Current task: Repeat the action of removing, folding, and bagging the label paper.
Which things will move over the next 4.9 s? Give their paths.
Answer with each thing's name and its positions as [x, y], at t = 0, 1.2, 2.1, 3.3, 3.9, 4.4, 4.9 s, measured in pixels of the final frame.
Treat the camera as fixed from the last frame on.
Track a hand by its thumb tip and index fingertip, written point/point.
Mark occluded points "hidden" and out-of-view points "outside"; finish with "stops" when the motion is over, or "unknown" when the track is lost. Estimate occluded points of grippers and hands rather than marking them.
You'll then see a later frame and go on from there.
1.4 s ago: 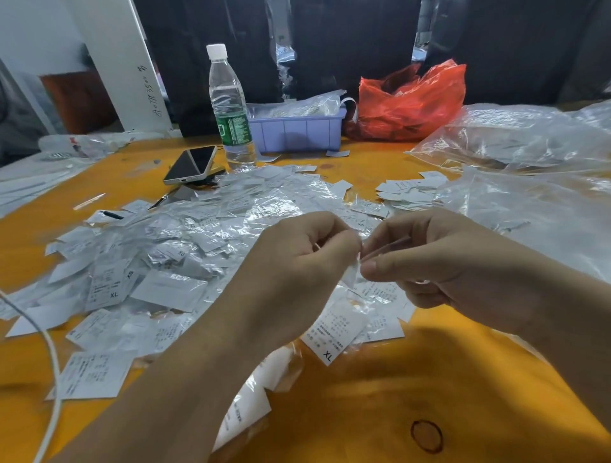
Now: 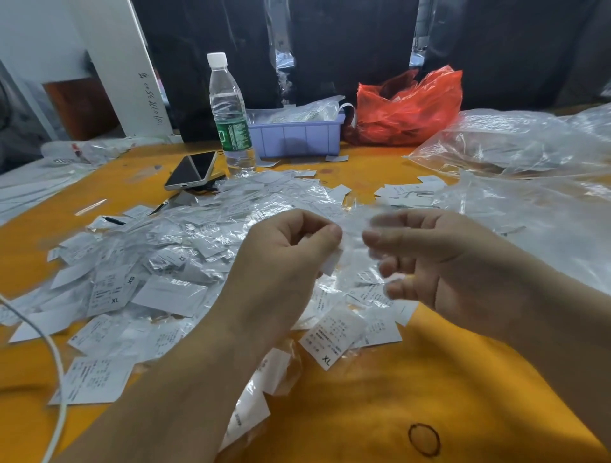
white XS paper label: [332, 260] [374, 268] [354, 257] [387, 226] [330, 250] hidden hidden
small clear plastic bag: [368, 232] [388, 209] [382, 216] [387, 226] [335, 250] hidden hidden
left hand: [339, 225]/[346, 238] [370, 251]/[372, 271] [349, 239]/[356, 262] [352, 237]/[351, 251] [311, 245]/[305, 261] [369, 274]/[357, 265] [362, 280]/[374, 262]
right hand: [373, 251]/[356, 227] [380, 214]/[384, 227] [366, 233]/[369, 230] [357, 244]/[357, 240] [389, 212]/[387, 203] [433, 255]/[403, 243] [406, 255]/[408, 236]

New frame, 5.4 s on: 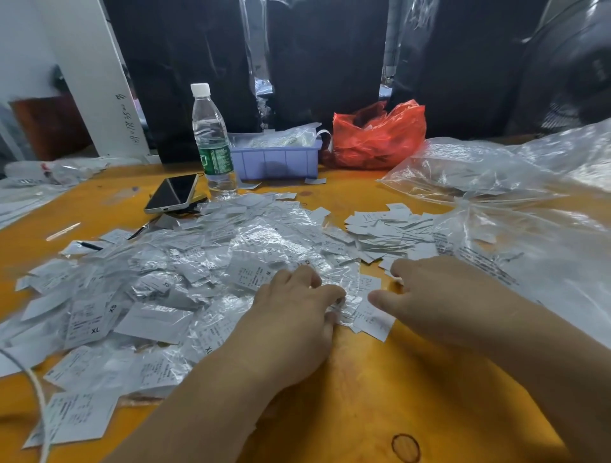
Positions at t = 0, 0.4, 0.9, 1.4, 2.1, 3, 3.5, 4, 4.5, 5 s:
white S paper label: hidden hidden hidden hidden [338, 265] [383, 281] [467, 303] [441, 299] [326, 235] [339, 265]
small clear plastic bag: hidden hidden hidden hidden hidden hidden hidden hidden [388, 257] [359, 244]
left hand: [339, 297]/[353, 279] [339, 297]/[352, 277] [339, 298]/[352, 279] [338, 298]/[351, 282] [338, 270]/[332, 280] [371, 278]/[386, 289] [464, 295]/[474, 307] [428, 295]/[445, 315] [338, 239]/[356, 210] [338, 224]/[369, 261]
right hand: [366, 286]/[388, 276] [373, 288]/[390, 268] [375, 285]/[383, 253] [392, 274]/[383, 284] [364, 289]/[346, 257] [508, 274]/[471, 259] [528, 307]/[488, 264] [526, 321]/[502, 295] [389, 220]/[407, 169] [370, 227]/[367, 204]

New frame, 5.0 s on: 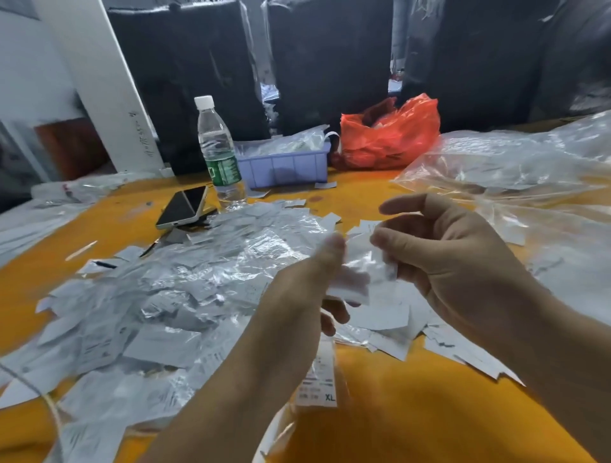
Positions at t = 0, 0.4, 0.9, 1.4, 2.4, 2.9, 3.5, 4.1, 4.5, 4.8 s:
white S paper label: [346, 284] [351, 282] [363, 267] [371, 253] [380, 243] [368, 258] [367, 262] [372, 262] [373, 263] [375, 266]
small clear plastic bag: [368, 260] [356, 255] [356, 257] [298, 243] [297, 249] [299, 250] [302, 248] [297, 250] [306, 252] [310, 252]
left hand: [342, 240]/[379, 278] [362, 266]/[367, 284] [358, 266]/[359, 284] [309, 247]/[311, 244] [326, 247]/[324, 254] [330, 250]/[332, 253] [335, 253]/[339, 251] [330, 246]/[323, 260] [341, 253]/[339, 266] [339, 253]/[340, 272]
right hand: [378, 241]/[375, 215] [364, 262]/[352, 246] [372, 291]/[348, 263] [379, 261]/[352, 247] [379, 260]/[401, 250] [356, 282]/[382, 273] [357, 279]/[378, 277] [380, 272]/[369, 279] [365, 260]/[363, 270] [370, 268]/[369, 274]

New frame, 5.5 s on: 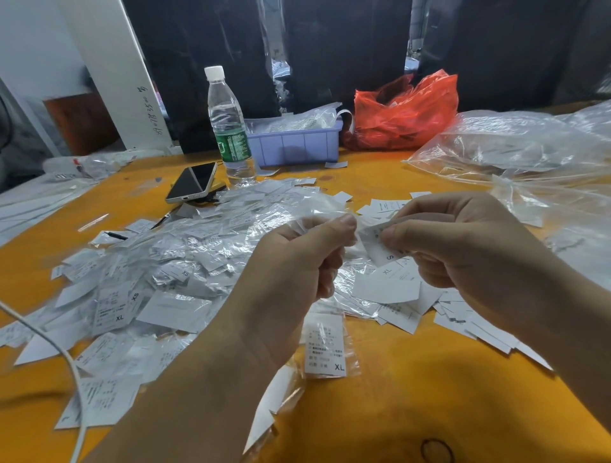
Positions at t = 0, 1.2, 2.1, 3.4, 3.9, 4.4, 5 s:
white S paper label: [387, 240] [382, 235] [360, 224] [331, 267] hidden hidden hidden
small clear plastic bag: [327, 222] [329, 227] [349, 223] [331, 266] hidden hidden hidden
white XL paper label: [387, 285] [387, 285] [387, 285] [387, 285] [388, 294] [366, 252] [360, 271]
left hand: [357, 225]/[357, 244] [366, 237]/[366, 249] [348, 225]/[361, 225] [309, 252]/[308, 235] [300, 248]/[307, 231] [317, 238]/[316, 247] [369, 258]/[357, 225]
right hand: [377, 243]/[382, 252] [366, 237]/[359, 246] [372, 240]/[369, 240] [380, 246]/[377, 247] [408, 281]/[409, 285] [378, 248]/[384, 258] [389, 249]/[368, 247]

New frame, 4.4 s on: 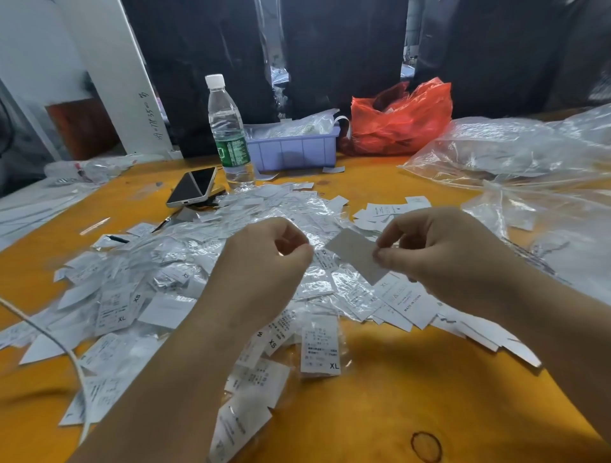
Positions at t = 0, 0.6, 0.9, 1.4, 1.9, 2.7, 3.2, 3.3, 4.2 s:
white XL paper label: [358, 254] [353, 271] [411, 303] [566, 289] [559, 306] [384, 253] [377, 252] [384, 259] [405, 271]
small clear plastic bag: hidden hidden hidden hidden hidden [424, 241] [419, 210] [426, 212] [420, 217]
left hand: [313, 241]/[312, 249] [362, 260]/[352, 229] [406, 299]/[417, 258] [517, 274]/[500, 301] [510, 296]/[508, 332] [372, 248]/[378, 234] [367, 243]/[379, 257] [373, 248]/[383, 264] [397, 262]/[398, 285]
right hand: [372, 251]/[377, 260] [382, 251]/[362, 250] [487, 251]/[442, 242] [572, 310]/[536, 270] [572, 323]/[538, 294] [429, 224]/[426, 212] [420, 196]/[430, 192] [415, 193]/[432, 192] [408, 232]/[400, 203]

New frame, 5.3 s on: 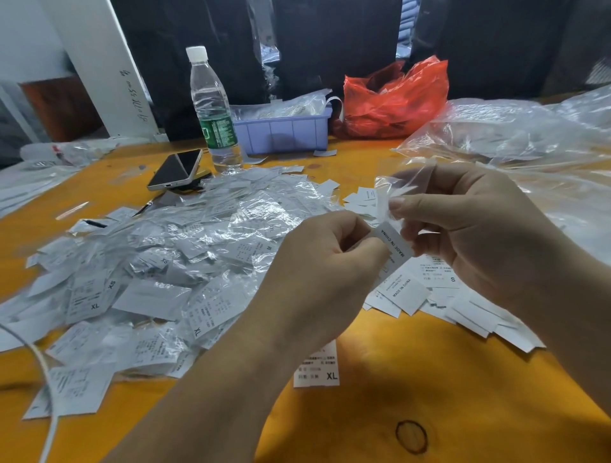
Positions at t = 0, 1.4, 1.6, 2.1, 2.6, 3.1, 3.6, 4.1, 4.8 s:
white XL paper label: [386, 250] [380, 251] [377, 236] [371, 229] [356, 224] [367, 229] [350, 218] [360, 213] [368, 208]
small clear plastic bag: [401, 193] [412, 178] [422, 175] [426, 177] [407, 181] [414, 184] [407, 193] [398, 200] [377, 205]
left hand: [382, 239]/[384, 261] [382, 262]/[400, 251] [377, 241]/[393, 234] [383, 246]/[385, 239] [361, 233]/[367, 228] [375, 244]/[373, 243] [356, 226]/[363, 219] [366, 215]/[368, 217] [362, 209]/[361, 216]
right hand: [386, 205]/[381, 186] [396, 185]/[402, 189] [404, 173]/[406, 188] [403, 182]/[412, 187] [391, 198]/[399, 188] [398, 195]/[408, 188] [381, 211]/[386, 199] [370, 225]/[370, 208] [388, 233]/[378, 176]

